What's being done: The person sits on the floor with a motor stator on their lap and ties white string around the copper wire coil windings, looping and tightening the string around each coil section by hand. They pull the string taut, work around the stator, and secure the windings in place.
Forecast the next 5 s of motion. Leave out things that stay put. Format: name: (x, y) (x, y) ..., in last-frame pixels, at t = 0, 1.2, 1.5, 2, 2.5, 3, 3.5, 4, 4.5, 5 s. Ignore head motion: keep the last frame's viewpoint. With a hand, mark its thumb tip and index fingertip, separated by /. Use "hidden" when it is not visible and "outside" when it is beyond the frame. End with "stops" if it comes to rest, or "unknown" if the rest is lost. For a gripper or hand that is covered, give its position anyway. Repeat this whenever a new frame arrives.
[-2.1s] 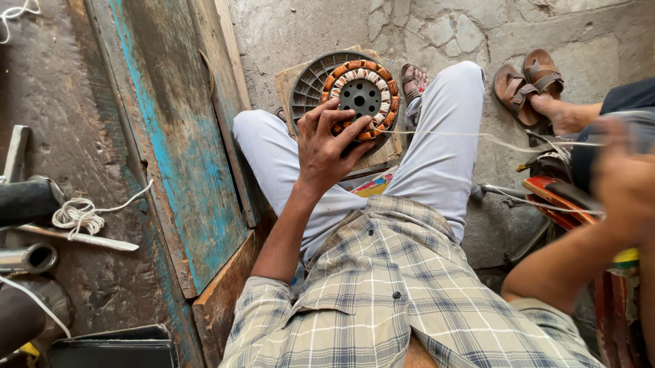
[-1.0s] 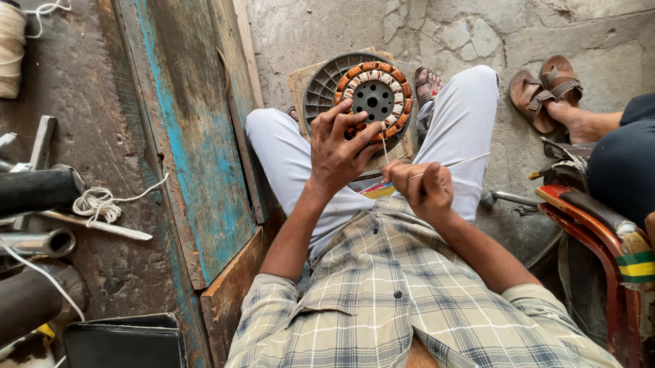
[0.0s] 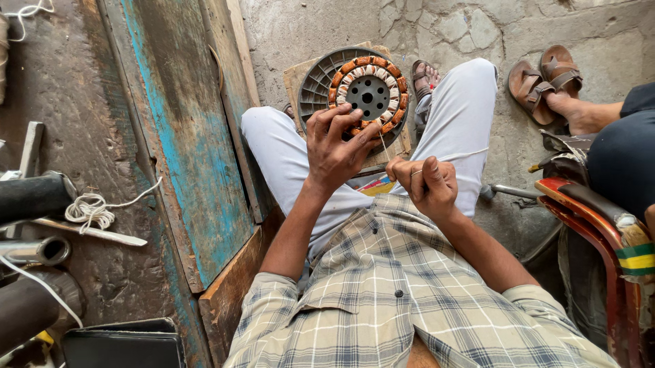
white binding string: (412, 171) (503, 173) (445, 163) (437, 146) (505, 158) (441, 173) (424, 174) (409, 172) (405, 169) (424, 169)
left hand: (379, 142)/(379, 124) (444, 227)/(449, 194) (445, 200)/(438, 191) (444, 181)/(444, 167) (417, 200)/(420, 195) (444, 177)/(438, 171) (420, 170)/(416, 149) (383, 162)/(384, 151) (366, 144)/(363, 150) (368, 143)/(366, 136)
right hand: (438, 160)/(423, 199) (539, 153)/(536, 134) (454, 212)/(447, 158) (457, 200)/(442, 148) (649, 108)/(641, 74) (452, 170)/(443, 129) (444, 141)/(446, 118) (406, 161)/(409, 150) (403, 141)/(413, 136) (389, 82)/(393, 79)

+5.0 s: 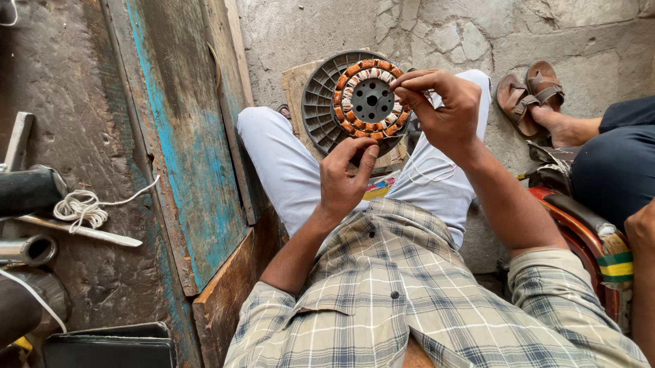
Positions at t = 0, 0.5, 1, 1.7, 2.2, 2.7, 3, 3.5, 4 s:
white binding string: (430, 176) (430, 177) (429, 178) (436, 168) (450, 171) (452, 196) (423, 163) (385, 137) (488, 164)
left hand: (375, 148)/(373, 141) (375, 151)/(375, 147) (393, 146)/(389, 135) (411, 117)/(418, 96) (417, 112)/(418, 105) (385, 92)/(388, 92) (292, 71)/(307, 77) (276, 140)/(295, 130) (399, 138)/(398, 128)
right hand: (399, 89)/(404, 86) (382, 85)/(387, 80) (375, 102)/(378, 88) (456, 167)/(454, 158) (390, 167)/(390, 157) (548, 279)/(534, 265) (614, 193)/(599, 173) (396, 182)/(394, 163) (602, 158)/(650, 138)

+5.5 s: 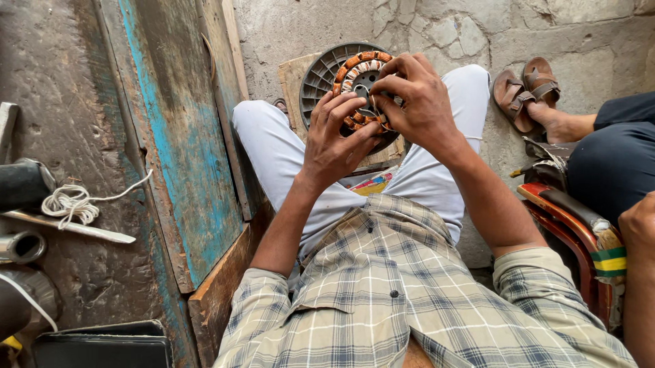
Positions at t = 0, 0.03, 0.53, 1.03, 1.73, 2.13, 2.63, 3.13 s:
white binding string: (394, 123) (394, 123) (410, 132) (404, 146) (394, 173) (419, 141) (418, 142) (411, 155)
left hand: (376, 139)/(375, 125) (377, 139)/(377, 124) (383, 140)/(383, 111) (383, 140)/(384, 113) (382, 140)/(376, 115) (382, 139)/(381, 118) (383, 138)/(386, 120) (386, 137)/(378, 111)
right hand: (376, 96)/(375, 89) (375, 94)/(376, 87) (418, 102)/(418, 83) unknown

